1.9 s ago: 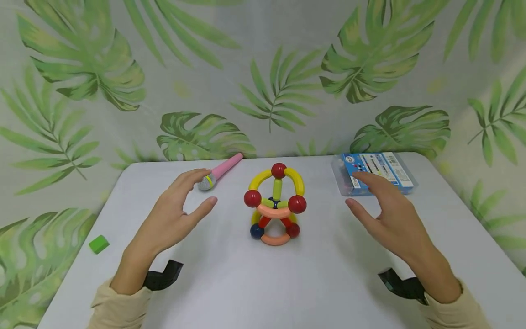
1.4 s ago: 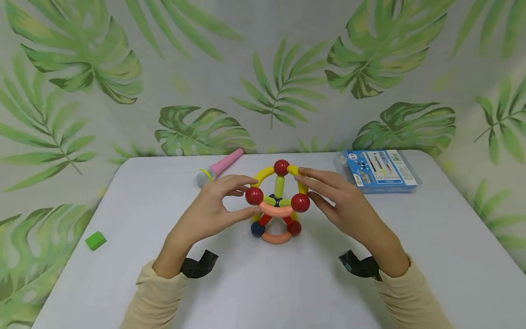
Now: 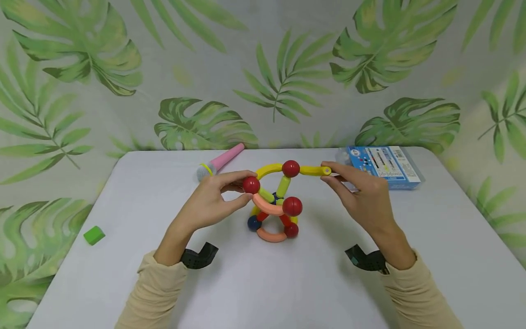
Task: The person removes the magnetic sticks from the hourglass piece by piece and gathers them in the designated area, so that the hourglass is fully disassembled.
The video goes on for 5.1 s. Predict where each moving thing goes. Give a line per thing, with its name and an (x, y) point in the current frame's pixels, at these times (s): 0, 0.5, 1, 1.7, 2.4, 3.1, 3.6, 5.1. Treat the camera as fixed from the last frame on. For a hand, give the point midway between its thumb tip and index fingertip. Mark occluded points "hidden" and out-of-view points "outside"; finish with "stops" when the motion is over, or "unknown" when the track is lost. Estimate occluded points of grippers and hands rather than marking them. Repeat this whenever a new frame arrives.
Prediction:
yellow curved magnetic stick: (316, 171) (333, 173) (330, 198) (325, 206) (325, 211) stops
right hand: (325, 173) (342, 179) (337, 205) (330, 214) (329, 198) (304, 172) stops

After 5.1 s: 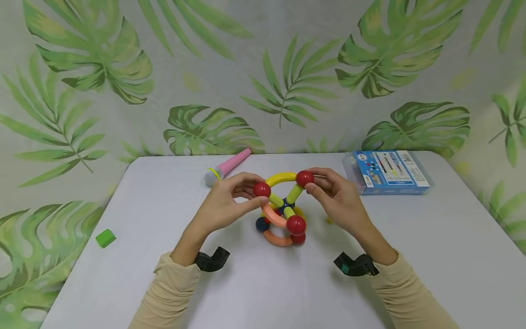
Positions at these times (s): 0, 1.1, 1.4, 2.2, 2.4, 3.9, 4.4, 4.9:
red magnetic ball: (305, 179) (311, 175) (311, 177) (340, 191) (344, 192) (331, 190) stops
right hand: (309, 180) (315, 177) (316, 178) (343, 191) (348, 193) (337, 190) stops

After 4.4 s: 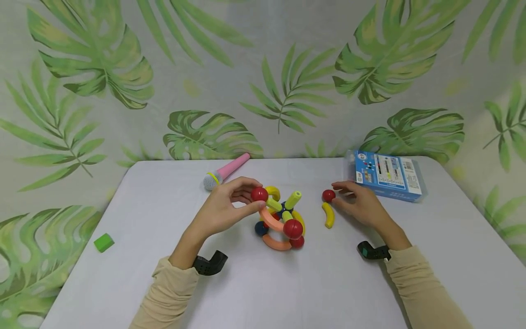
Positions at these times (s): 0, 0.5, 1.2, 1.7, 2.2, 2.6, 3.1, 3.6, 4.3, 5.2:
magnetic stick hourglass: hidden hidden (280, 218) (281, 218) (281, 217) (283, 217) (286, 216) (275, 227) stops
light green straight magnetic stick: (293, 199) (293, 199) (293, 199) (293, 199) (293, 199) (302, 202) (308, 204) (297, 213) (297, 213) (304, 209)
right hand: (335, 194) (335, 195) (335, 221) (334, 216) (302, 201) (309, 202) (318, 204) (308, 212) stops

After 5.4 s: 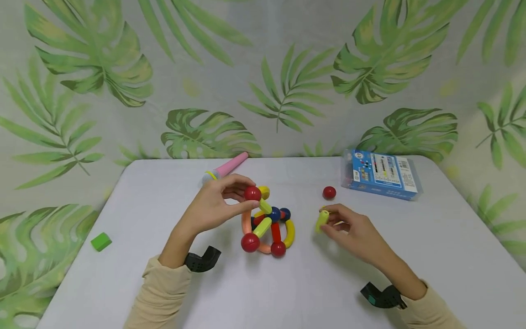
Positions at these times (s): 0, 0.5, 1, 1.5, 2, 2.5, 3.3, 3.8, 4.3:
light green straight magnetic stick: (321, 220) (334, 248) (338, 257) stops
red ball with peach curved stick: (248, 234) (248, 234) (248, 234) (248, 234) (239, 254) (254, 251) (283, 221) (287, 223) (287, 223)
right hand: (322, 222) (334, 242) (321, 235) (259, 261) (245, 274) (257, 251) (292, 220) stops

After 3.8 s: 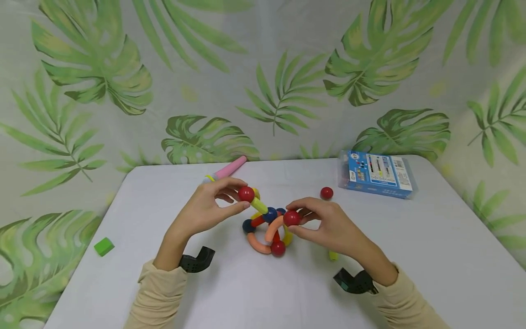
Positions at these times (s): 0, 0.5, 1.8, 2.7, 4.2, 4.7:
red ball with peach curved stick: (284, 221) (284, 221) (283, 244) (285, 246) (287, 237) (287, 237)
yellow curved magnetic stick: (256, 194) (256, 194) (256, 194) (256, 194) (283, 197) (339, 211)
red magnetic ball: (246, 195) (243, 193) (252, 189) (239, 191) (260, 196) (260, 193)
left hand: (252, 197) (251, 196) (255, 190) (245, 192) (267, 199) (266, 195)
right hand: (292, 220) (292, 220) (292, 246) (293, 248) (289, 201) (341, 204)

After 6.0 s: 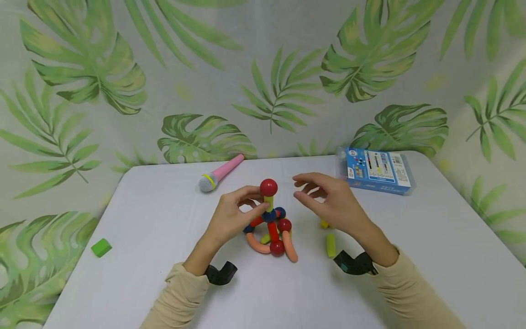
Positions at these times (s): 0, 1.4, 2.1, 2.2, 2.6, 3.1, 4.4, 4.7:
red magnetic ball: (269, 187) (281, 187) (332, 174) (335, 178) (339, 188) (335, 186) (335, 186) hidden
light green straight magnetic stick: (269, 203) (273, 201) (273, 201) (273, 201) (273, 201) (273, 201) (277, 205) (301, 190)
left hand: (271, 199) (276, 210) stops
right hand: (298, 189) (286, 188) (336, 175) (340, 179) (344, 189) (345, 189) (285, 204) (308, 193)

